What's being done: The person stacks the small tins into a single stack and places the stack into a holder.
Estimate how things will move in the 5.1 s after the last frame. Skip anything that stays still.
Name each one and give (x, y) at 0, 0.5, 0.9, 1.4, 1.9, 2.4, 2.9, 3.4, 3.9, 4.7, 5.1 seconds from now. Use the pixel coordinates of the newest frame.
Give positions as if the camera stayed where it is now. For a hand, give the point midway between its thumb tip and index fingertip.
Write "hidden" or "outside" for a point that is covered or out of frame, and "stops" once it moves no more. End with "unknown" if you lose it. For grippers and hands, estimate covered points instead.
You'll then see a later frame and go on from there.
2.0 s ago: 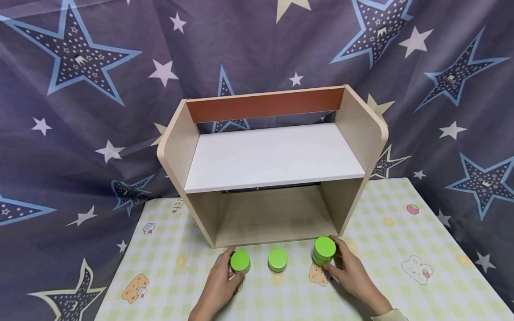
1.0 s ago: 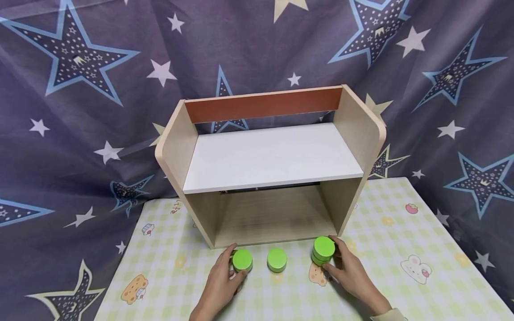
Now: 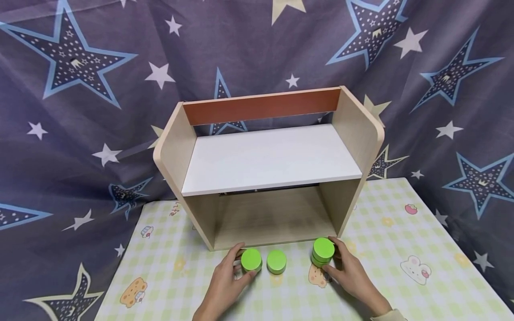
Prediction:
small green tin: (251, 260) (253, 257) (255, 254) (261, 253) (267, 252) (270, 250) (273, 250) (278, 248) (282, 247) (291, 243) (294, 242)
left hand: (245, 255) (246, 252) (248, 248) (255, 247) (260, 246) (264, 244) (267, 244) (272, 242) (276, 240) (284, 237) (287, 236)

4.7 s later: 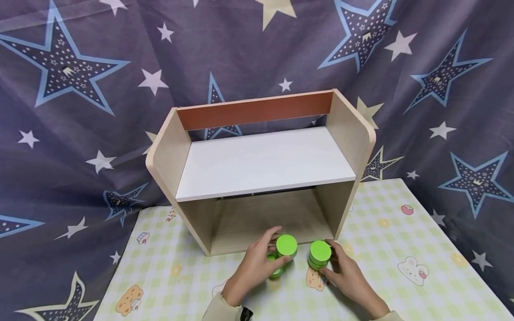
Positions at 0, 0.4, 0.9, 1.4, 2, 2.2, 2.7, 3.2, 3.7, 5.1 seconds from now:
small green tin: (287, 246) (290, 245) (298, 245) (304, 243) (312, 242) (315, 243) (321, 244) stops
left hand: (280, 241) (283, 239) (291, 239) (298, 237) (306, 236) (309, 236) (315, 236) (317, 238) (317, 237) (294, 238)

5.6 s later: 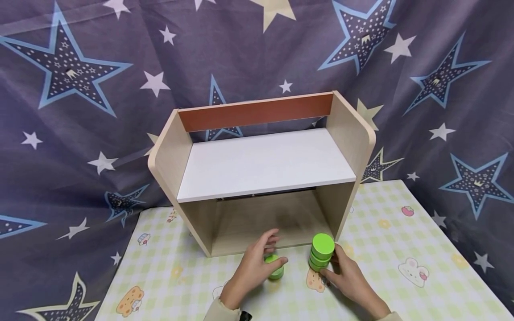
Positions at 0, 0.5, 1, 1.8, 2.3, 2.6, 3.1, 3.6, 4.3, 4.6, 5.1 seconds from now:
small green tin: (275, 268) (275, 268) (275, 268) (275, 268) (275, 268) (274, 266) (273, 266) (275, 264) (273, 260) (274, 259) (276, 254)
left hand: (277, 242) (268, 249) (267, 254) (267, 259) (267, 260) (267, 260) (268, 263) (269, 260) (267, 256) (268, 255) (269, 251)

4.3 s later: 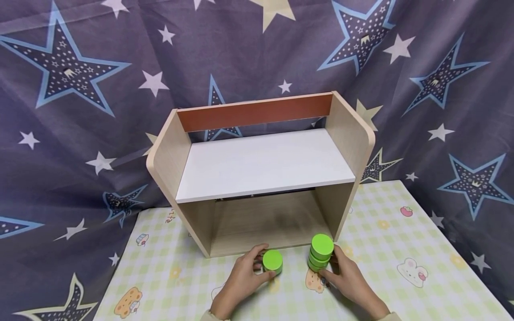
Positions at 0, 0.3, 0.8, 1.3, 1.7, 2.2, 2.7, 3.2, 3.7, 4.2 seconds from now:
small green tin: (272, 261) (273, 260) (275, 255) (276, 254) (277, 251) (278, 248) (279, 246) (283, 243) (288, 240) (293, 238)
left hand: (267, 256) (267, 255) (269, 251) (269, 249) (271, 247) (272, 243) (273, 241) (277, 238) (281, 235) (287, 233)

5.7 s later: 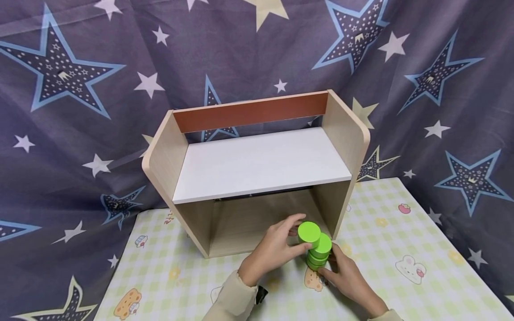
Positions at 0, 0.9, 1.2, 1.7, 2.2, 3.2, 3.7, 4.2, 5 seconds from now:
small green tin: (309, 234) (320, 234) stops
left hand: (302, 229) (313, 229) (315, 229) (316, 230) (312, 232) (297, 241) (297, 244) (297, 246) (301, 249)

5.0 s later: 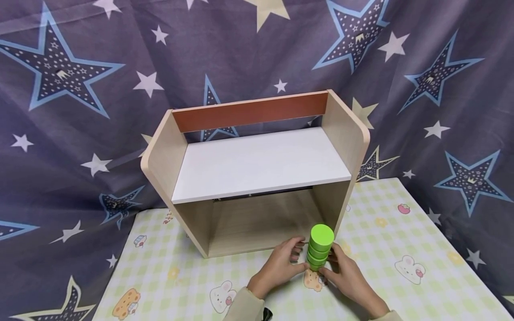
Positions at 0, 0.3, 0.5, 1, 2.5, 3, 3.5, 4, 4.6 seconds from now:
small green tin: (320, 252) (320, 252) (320, 252) (320, 252) (299, 253) (289, 254) (280, 256) (275, 256) (275, 251)
small green tin: (322, 237) (322, 237) (322, 237) (322, 237) (301, 238) (290, 238) (280, 240) (276, 241) (274, 234)
stack of two green tins: (316, 263) (316, 263) (316, 263) (316, 263) (299, 265) (289, 265) (282, 267) (277, 268) (277, 263)
left hand: (300, 249) (302, 250) (304, 251) (307, 252) (289, 253) (280, 254) (272, 257) (268, 258) (266, 253)
right hand: (314, 253) (312, 253) (313, 253) (314, 254) (294, 253) (285, 254) (278, 256) (274, 257) (273, 252)

